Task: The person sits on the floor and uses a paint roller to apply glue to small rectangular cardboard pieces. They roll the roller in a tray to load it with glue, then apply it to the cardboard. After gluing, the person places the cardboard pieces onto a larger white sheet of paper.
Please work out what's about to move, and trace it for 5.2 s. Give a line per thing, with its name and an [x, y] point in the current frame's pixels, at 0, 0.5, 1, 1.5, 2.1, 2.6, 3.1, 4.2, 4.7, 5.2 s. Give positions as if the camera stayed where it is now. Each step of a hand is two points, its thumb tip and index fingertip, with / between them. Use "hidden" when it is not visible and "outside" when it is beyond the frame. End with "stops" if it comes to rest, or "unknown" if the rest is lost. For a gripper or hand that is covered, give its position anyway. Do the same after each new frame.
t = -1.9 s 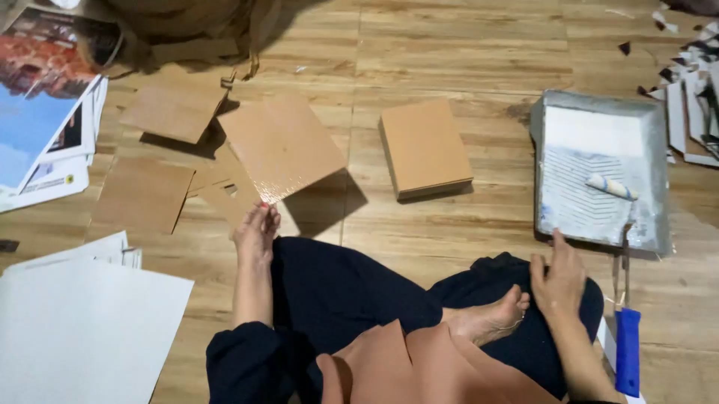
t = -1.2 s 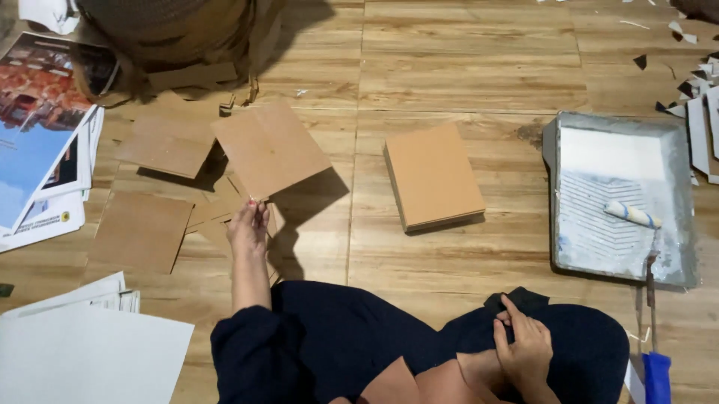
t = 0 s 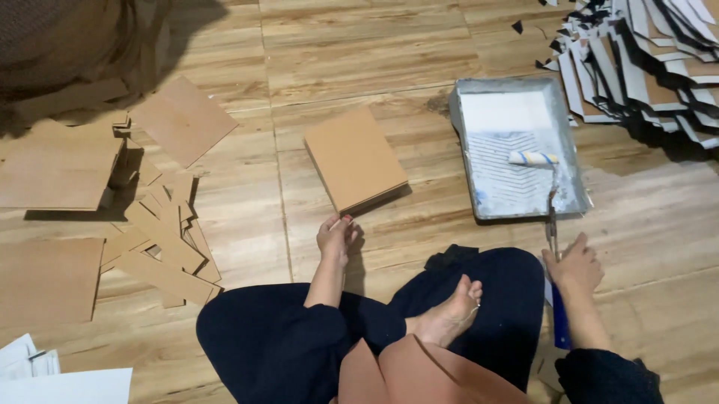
paint roller with blue handle: [553, 224] [546, 201] [525, 193] outside outside outside [515, 168] [406, 207] [389, 199] [407, 221]
left hand: [349, 217]/[338, 216] [356, 211]/[333, 208] [368, 205]/[348, 210] [350, 201]/[349, 202] [344, 196]/[350, 203] [345, 201]/[350, 208] [348, 200]/[333, 206] [355, 211]/[343, 201] [345, 215]/[331, 202] [340, 212]/[334, 214]
right hand: [545, 249]/[583, 232] [560, 239]/[555, 212] [540, 220]/[533, 200] outside [460, 284]/[470, 273] [469, 277]/[474, 281] [530, 196]/[526, 159] [432, 235]/[409, 203] [408, 231]/[396, 205] [437, 260]/[413, 226]

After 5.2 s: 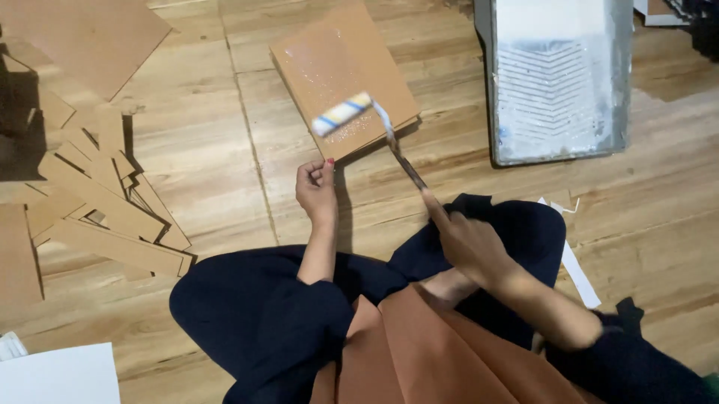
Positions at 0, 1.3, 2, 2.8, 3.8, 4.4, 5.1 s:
paint roller with blue handle: [413, 177] [442, 156] [442, 153] [440, 125] [422, 206] [499, 218] [575, 161]
left hand: [330, 164]/[323, 167] [339, 159]/[347, 163] [339, 157]/[346, 162] [337, 156]/[344, 161] [311, 200]/[311, 198] [299, 198]/[298, 192] [345, 187]/[317, 163]
right hand: [451, 233]/[425, 194] [473, 204]/[453, 169] [475, 213]/[459, 174] [475, 169]/[452, 138] [457, 267]/[436, 230] [522, 276]/[518, 233] [491, 145]/[488, 123]

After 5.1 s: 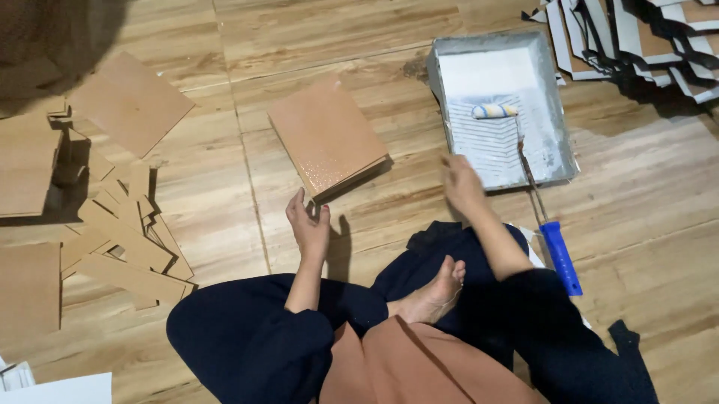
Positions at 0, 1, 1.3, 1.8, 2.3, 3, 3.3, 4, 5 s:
paint roller with blue handle: [531, 185] [531, 185] [531, 185] [531, 185] [531, 185] [531, 185] [531, 185] [528, 165] [548, 220]
rectangular brown cardboard piece: [328, 136] [325, 167] [321, 176] [189, 33] [210, 75] [204, 46] stops
left hand: [325, 211]/[301, 193] [304, 225]/[300, 219] [299, 237]/[296, 230] [194, 106]/[190, 104] [215, 128]/[205, 127] [222, 112]/[213, 105] [250, 186]/[252, 184] [236, 230]/[240, 221] [255, 220]/[254, 217]
right hand: [449, 171]/[445, 154] [390, 197]/[388, 195] [397, 217]/[396, 207] [388, 253]/[382, 240] [384, 249]/[378, 235] [377, 239]/[369, 232] [453, 204]/[454, 193] [533, 203]/[536, 179] [572, 283]/[564, 237]

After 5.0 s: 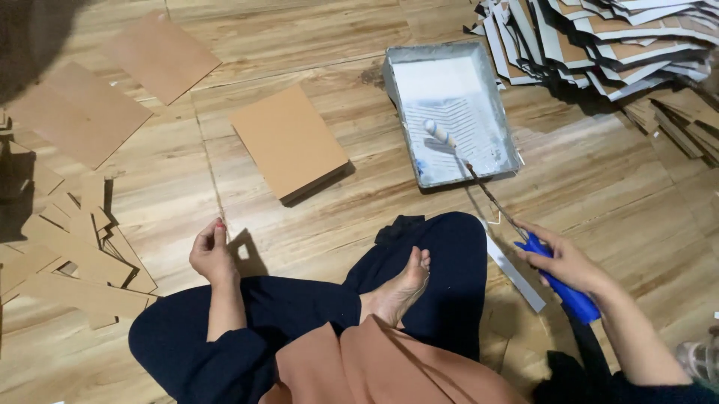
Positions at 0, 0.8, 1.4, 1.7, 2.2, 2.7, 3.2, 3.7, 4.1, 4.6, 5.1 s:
paint roller with blue handle: [497, 204] [324, 166] [436, 200] [490, 154] [475, 154] [491, 205] [358, 216] [318, 176] [340, 209] [353, 228] [388, 210]
left hand: [220, 224]/[220, 222] [225, 217]/[236, 219] [229, 220]/[237, 220] [227, 221]/[234, 221] [228, 220]/[235, 221] [228, 218]/[235, 219] [230, 221]/[234, 217] [223, 222]/[228, 218] [230, 218]/[237, 221] [225, 222]/[230, 222] [253, 213]/[251, 209]
right hand: [520, 257]/[511, 217] [358, 216]/[339, 186] [461, 268]/[454, 220] [499, 199]/[499, 165] [485, 196]/[484, 170] [510, 258]/[507, 227] [400, 263]/[384, 233] [353, 230]/[335, 200] [386, 249]/[356, 227] [399, 276]/[374, 254] [422, 271]/[408, 238]

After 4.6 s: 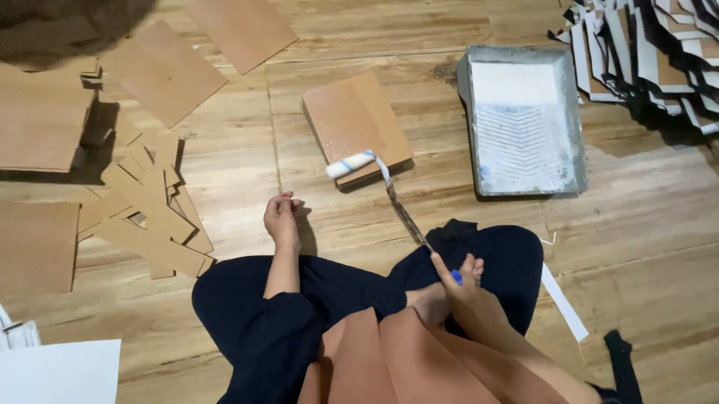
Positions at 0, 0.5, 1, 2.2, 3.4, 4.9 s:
paint roller with blue handle: [413, 228] [449, 216] [453, 247] [430, 201] [391, 154] [500, 231]
left hand: [286, 199]/[290, 200] [313, 195]/[311, 191] [330, 188]/[328, 189] [334, 185]/[326, 185] [337, 185]/[330, 185] [340, 187]/[330, 184]
right hand: [456, 285]/[435, 258] [480, 283]/[472, 247] [494, 298]/[482, 261] [469, 253]/[454, 224] [422, 205]/[411, 179] [535, 297]/[538, 251]

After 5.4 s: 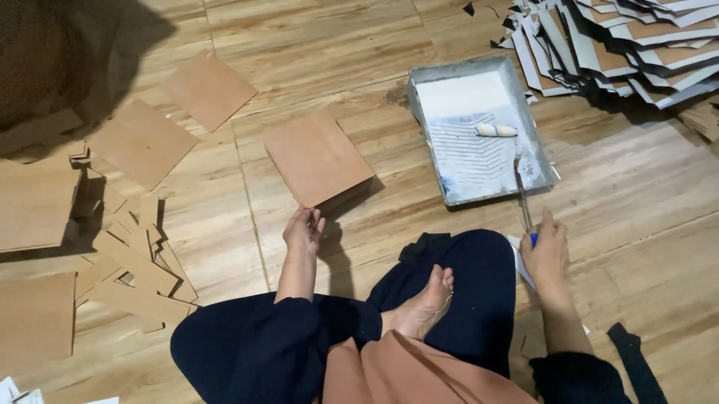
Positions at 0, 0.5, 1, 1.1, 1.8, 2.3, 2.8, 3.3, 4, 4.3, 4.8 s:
paint roller with blue handle: [525, 204] [528, 210] [528, 210] [528, 210] [525, 195] [483, 159] [507, 194] [518, 207] [369, 205] [346, 194] [338, 182]
rectangular brown cardboard piece: [319, 158] [310, 122] [280, 44] [285, 52] stops
left hand: [308, 210]/[303, 207] [294, 159]/[292, 160] [268, 86]/[265, 77] [269, 99]/[261, 93] [252, 245]/[248, 237] [265, 247]/[263, 236] [269, 246]/[269, 236] [274, 244]/[273, 235] [323, 215]/[324, 219] [317, 218]/[321, 220] [315, 218]/[318, 222]
right hand: [524, 237]/[542, 211] [452, 250]/[457, 222] [454, 257]/[456, 237] [455, 262]/[457, 241] [529, 225]/[532, 200] [498, 186]/[488, 163] [519, 229]/[514, 205] [529, 233]/[519, 214] [391, 246]/[370, 218] [365, 229]/[344, 204] [359, 223]/[341, 195]

